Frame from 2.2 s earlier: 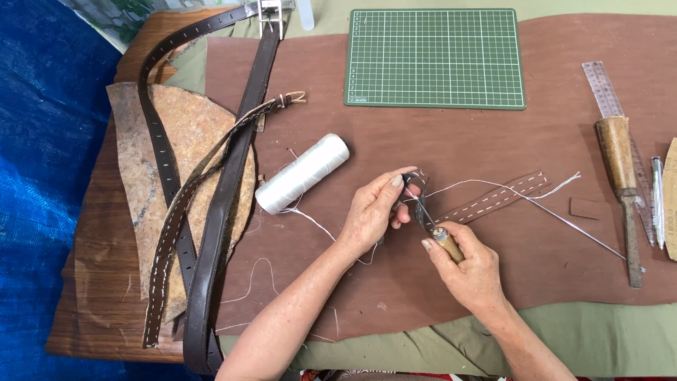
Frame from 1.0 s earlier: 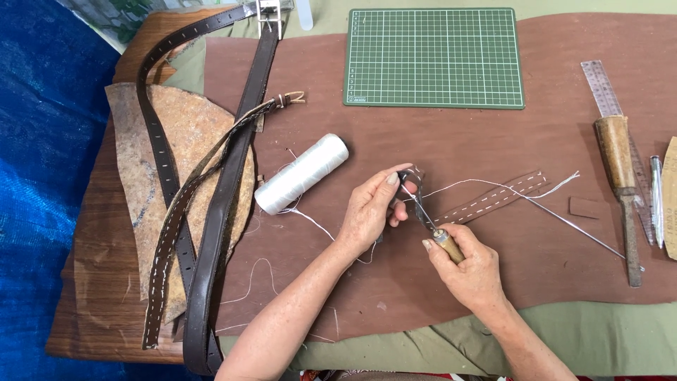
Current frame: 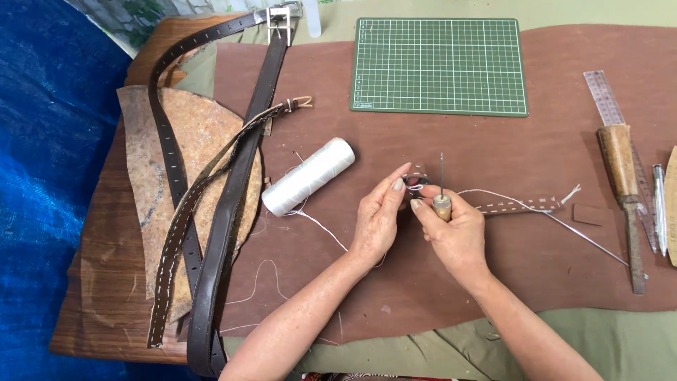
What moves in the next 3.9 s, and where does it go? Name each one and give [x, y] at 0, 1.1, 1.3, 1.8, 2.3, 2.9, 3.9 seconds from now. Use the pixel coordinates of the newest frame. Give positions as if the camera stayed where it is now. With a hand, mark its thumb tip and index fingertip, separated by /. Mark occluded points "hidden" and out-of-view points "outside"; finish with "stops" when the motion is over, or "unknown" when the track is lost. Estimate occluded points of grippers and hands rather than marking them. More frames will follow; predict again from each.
brown leather strap with white stitching: [425, 193] [425, 212] [427, 216] [423, 195] [423, 221] [434, 226] [427, 218]
wooden-handled stitching awl: [442, 199] [466, 208] [471, 207] [459, 217] [475, 211] [490, 288] [495, 216]
length of white thread: [476, 190] [423, 200] [426, 205] [415, 204] [423, 201] [423, 221] [437, 264]
left hand: [404, 181]/[412, 163] [405, 185]/[416, 172] [410, 187]/[422, 173] [404, 185]/[417, 172] [404, 186]/[416, 173] [386, 176]/[397, 165] [384, 174]/[396, 161]
right hand: [418, 207]/[422, 195] [427, 210]/[434, 205] [433, 210]/[440, 208] [423, 227]/[427, 215] [433, 213]/[436, 201] [447, 280]/[446, 260] [474, 219]/[476, 199]

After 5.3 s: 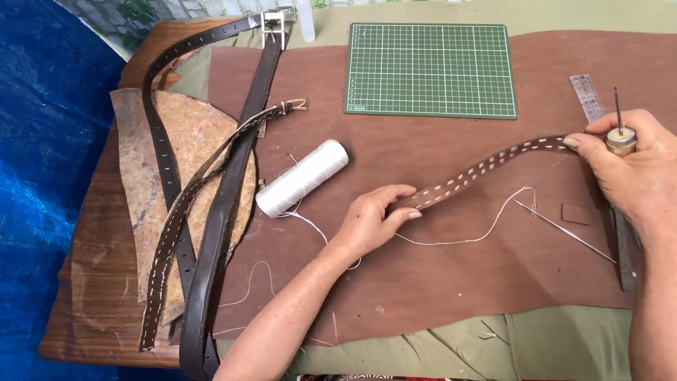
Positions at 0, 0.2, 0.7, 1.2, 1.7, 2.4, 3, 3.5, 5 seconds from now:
brown leather strap with white stitching: [478, 170] [469, 170] [455, 218] [479, 162] [447, 157] [465, 142] [460, 147] [464, 144] [465, 143]
wooden-handled stitching awl: [621, 135] [602, 162] [508, 204] [597, 108] [556, 121] [421, 226] [409, 308] [446, 194] [441, 194]
length of white thread: [460, 242] [460, 242] [444, 259] [444, 201] [445, 200] [452, 197] [438, 216] [404, 191] [404, 190]
left hand: [415, 212]/[413, 194] [415, 206]/[401, 171] [441, 234]/[440, 233] [402, 208]/[397, 221] [385, 195]/[395, 193] [376, 183]/[384, 169] [381, 189]/[386, 171] [392, 194]/[396, 174] [393, 198]/[397, 189]
right hand: [570, 136]/[592, 136] [548, 163]/[564, 159] [469, 206]/[481, 192] [550, 110]/[575, 112] [532, 115]/[550, 101] [415, 232]/[408, 217] [390, 316]/[387, 303] [419, 196]/[427, 199] [411, 196]/[413, 189]

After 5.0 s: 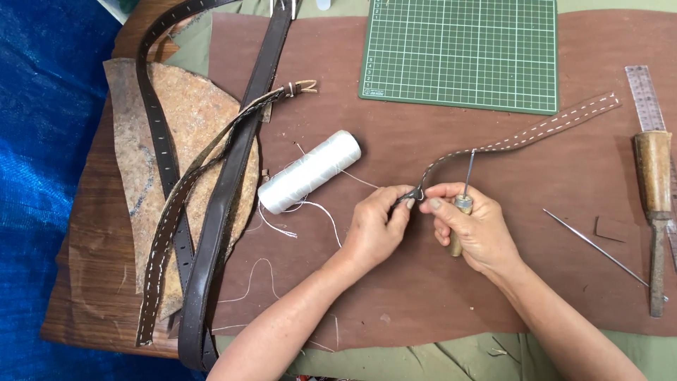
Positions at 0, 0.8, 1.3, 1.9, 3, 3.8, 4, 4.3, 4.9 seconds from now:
brown leather strap with white stitching: [497, 146] [488, 142] [489, 144] [494, 150] [482, 174] [503, 194] stops
wooden-handled stitching awl: [463, 203] hidden hidden hidden [439, 200] hidden hidden hidden hidden
length of white thread: [421, 195] [423, 195] [422, 197] [355, 178] [375, 190] [389, 206] stops
left hand: [407, 202]/[413, 192] [395, 189]/[402, 170] [399, 191]/[407, 172] [412, 204]/[411, 180] [421, 221]/[430, 208] [448, 247]/[458, 238] [454, 250]/[463, 242] [457, 256]/[459, 256] [456, 257]/[456, 267]
right hand: [429, 203]/[430, 194] [440, 215]/[424, 207] [439, 217]/[424, 208] [434, 216]/[421, 211] [438, 228]/[432, 211] [468, 231]/[468, 231] [469, 232]/[469, 236] [471, 232]/[471, 253] [469, 230]/[478, 259]

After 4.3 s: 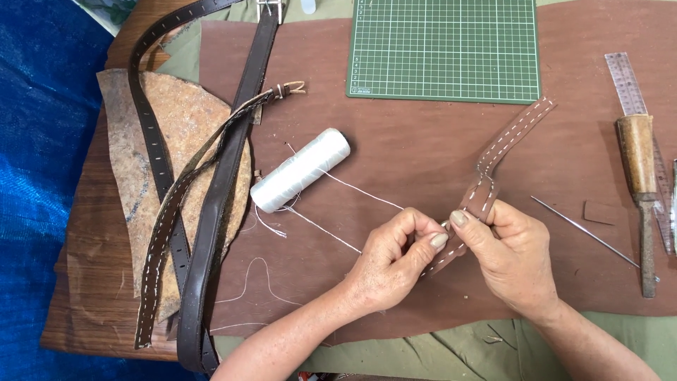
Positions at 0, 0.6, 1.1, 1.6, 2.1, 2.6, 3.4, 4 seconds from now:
brown leather strap with white stitching: [486, 178] [484, 178] [490, 182] [489, 185] [487, 184] [492, 183] [498, 191] [509, 191]
left hand: [440, 238]/[444, 239] [440, 240]/[441, 249] [443, 243]/[442, 252] [441, 239]/[442, 250] [437, 235]/[435, 249] [435, 231]/[436, 244] [444, 232]/[445, 245] [455, 228]/[451, 250]
right hand: [453, 214]/[455, 235] [451, 212]/[462, 240] [446, 219]/[442, 234] [438, 223]/[430, 233] [449, 219]/[446, 242] [454, 216]/[452, 244] [462, 215]/[455, 233] [458, 212]/[449, 233]

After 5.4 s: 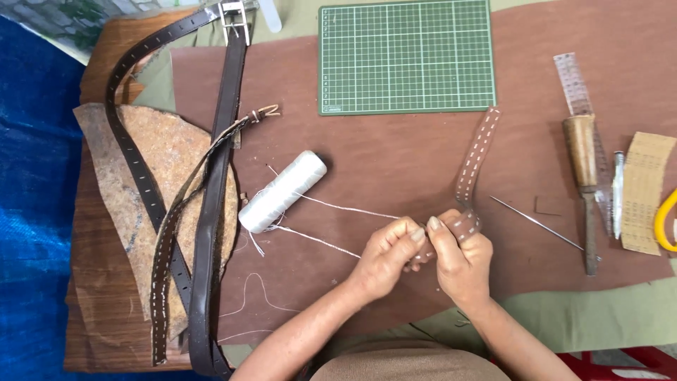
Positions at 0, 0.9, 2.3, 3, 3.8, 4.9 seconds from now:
left hand: [423, 232]/[421, 251] [432, 232]/[423, 256] [431, 231]/[422, 255] [431, 223]/[432, 250] [440, 232]/[437, 254] [429, 224]/[427, 249]
right hand: [430, 222]/[425, 246] [437, 221]/[431, 240] [440, 223]/[450, 255] [440, 215]/[430, 232] [444, 219]/[431, 236] [448, 223]/[437, 241]

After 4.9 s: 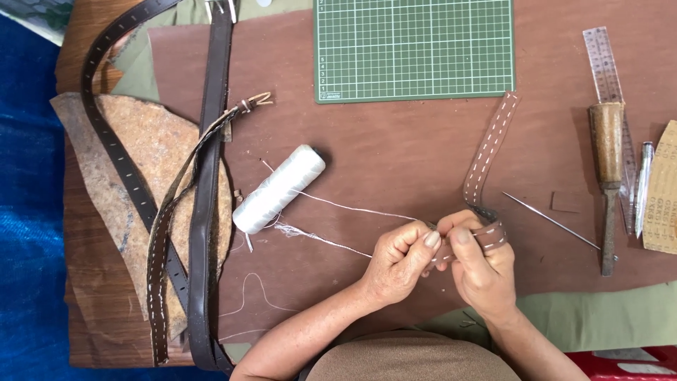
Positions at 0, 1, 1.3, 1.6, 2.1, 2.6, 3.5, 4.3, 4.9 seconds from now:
brown leather strap with white stitching: [476, 207] [484, 213] [486, 216] [486, 217] [494, 217] [486, 221] [486, 220] [482, 210] [484, 215]
length of white thread: [370, 212] [362, 225] [361, 229] [361, 229] [369, 230] [366, 229] [364, 227] [371, 216] [371, 220]
left hand: [436, 235]/[433, 260] [451, 263]/[452, 252] [455, 268]/[454, 262] [455, 270]/[454, 268] [458, 270]/[460, 263] [453, 266]/[455, 267] [449, 264]/[448, 268] [448, 250]/[447, 264] [444, 252]/[446, 266]
right hand: [457, 232]/[444, 249] [462, 237]/[454, 243] [456, 243]/[450, 247] [455, 246]/[449, 250] [458, 255]/[452, 247] [457, 254]/[448, 247] [455, 247]/[448, 251] [460, 232]/[453, 244] [462, 229]/[451, 241]

